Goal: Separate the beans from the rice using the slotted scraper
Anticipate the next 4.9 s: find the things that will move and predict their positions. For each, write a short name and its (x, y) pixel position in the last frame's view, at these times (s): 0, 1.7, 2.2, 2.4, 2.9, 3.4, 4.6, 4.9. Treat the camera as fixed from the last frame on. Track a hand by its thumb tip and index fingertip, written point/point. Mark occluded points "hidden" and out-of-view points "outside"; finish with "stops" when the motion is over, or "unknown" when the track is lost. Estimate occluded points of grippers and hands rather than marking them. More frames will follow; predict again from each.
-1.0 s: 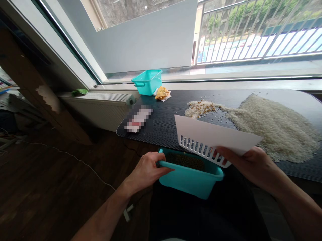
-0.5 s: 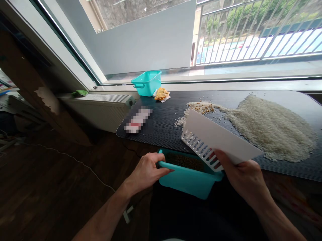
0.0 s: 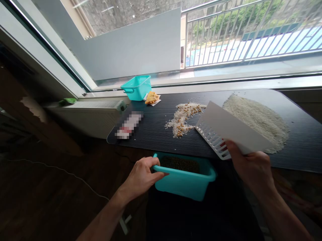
white slotted scraper: (229, 132) (214, 130) (206, 129) (203, 129) (195, 128) (193, 138) (208, 126) (214, 129)
teal plastic tub with beans: (183, 176) (191, 179) (190, 179) (186, 178) (183, 176) (176, 172) (189, 178) (191, 179)
small pile of mixed beans and rice: (183, 117) (181, 119) (183, 115) (184, 114) (187, 110) (184, 113) (182, 119) (182, 119)
left hand: (164, 171)/(154, 174) (171, 174)/(159, 176) (169, 174)/(157, 176) (166, 174)/(155, 175) (164, 172)/(152, 175) (159, 169)/(147, 173) (167, 174)/(155, 176) (169, 174)/(158, 176)
right hand: (224, 141)/(225, 150) (212, 136)/(220, 148) unknown

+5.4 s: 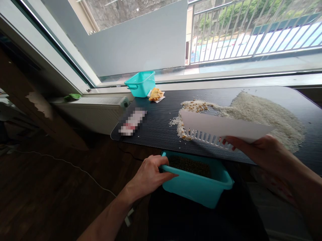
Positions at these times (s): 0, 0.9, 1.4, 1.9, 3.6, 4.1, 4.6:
white slotted scraper: (222, 130) (229, 132) (227, 136) (218, 140) (217, 123) (213, 127) (209, 132)
small pile of mixed beans and rice: (187, 117) (187, 117) (188, 114) (188, 113) (184, 120) (188, 115) (193, 108)
right hand: (226, 138)/(226, 144) (229, 140)/(231, 145) (229, 144)/(226, 146) (222, 147)/(216, 143) (216, 132)/(219, 141) unknown

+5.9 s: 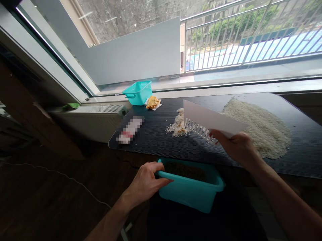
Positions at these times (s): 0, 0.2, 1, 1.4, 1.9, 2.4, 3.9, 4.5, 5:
white slotted scraper: (210, 122) (204, 122) (206, 128) (208, 131) (209, 134) (214, 138) (202, 125) (201, 132) (199, 135)
teal plastic tub with beans: (190, 185) (190, 185) (191, 185) (192, 186) (192, 186) (193, 185) (188, 183) (186, 182) (177, 181)
small pile of mixed beans and rice: (181, 123) (180, 124) (182, 125) (183, 125) (184, 124) (184, 122) (181, 127) (187, 115) (189, 115)
left hand: (169, 179)/(159, 180) (169, 179)/(158, 180) (170, 178)/(158, 181) (172, 179)/(159, 181) (171, 179)/(160, 181) (173, 179)/(160, 181) (168, 177)/(156, 180) (167, 177)/(155, 179) (158, 176)/(147, 179)

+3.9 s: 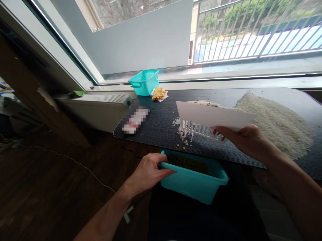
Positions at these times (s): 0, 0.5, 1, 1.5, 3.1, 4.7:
white slotted scraper: (212, 119) (211, 126) (209, 129) (221, 131) (182, 137) (252, 110)
teal plastic tub with beans: (193, 177) (191, 176) (181, 173) (182, 173) (169, 166) (196, 181)
small pile of mixed beans and rice: (188, 120) (196, 108) (198, 108) (194, 110) stops
left hand: (172, 169)/(160, 171) (172, 168)/(159, 170) (163, 167)/(152, 169) (164, 168)/(153, 170) (152, 164)/(143, 167) (175, 172)/(166, 172)
right hand: (213, 126)/(216, 134) (217, 134)/(221, 144) (214, 137)/(215, 145) (220, 141)/(225, 147) (180, 146)/(178, 148) (244, 116)/(239, 127)

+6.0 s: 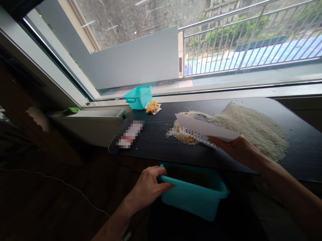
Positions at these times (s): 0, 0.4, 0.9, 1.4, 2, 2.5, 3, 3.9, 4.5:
white slotted scraper: (205, 131) (210, 134) (221, 141) (221, 143) (191, 153) (237, 140) (226, 139) (215, 137) (221, 137)
teal plastic tub with beans: (193, 191) (196, 192) (199, 194) (199, 194) (186, 188) (199, 195) (199, 196) (196, 193) (192, 192)
left hand: (170, 183)/(159, 185) (174, 184)/(161, 186) (176, 186)/(164, 187) (176, 185)/(164, 188) (164, 184)/(153, 186) (174, 189)/(164, 189) (174, 188)/(164, 189) (171, 187)/(162, 188) (169, 185)/(159, 187)
right hand: (210, 138)/(215, 143) (213, 144)/(216, 148) (224, 151)/(224, 153) (221, 153)/(223, 156) (195, 161)/(191, 158) (237, 149)/(242, 158) (227, 147)/(230, 158) (218, 143)/(221, 153) (221, 144)/(223, 152)

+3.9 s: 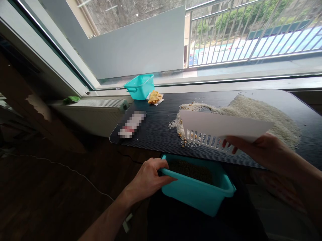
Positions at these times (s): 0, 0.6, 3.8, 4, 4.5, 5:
white slotted scraper: (221, 130) (227, 130) hidden (233, 132) (229, 133) (238, 138)

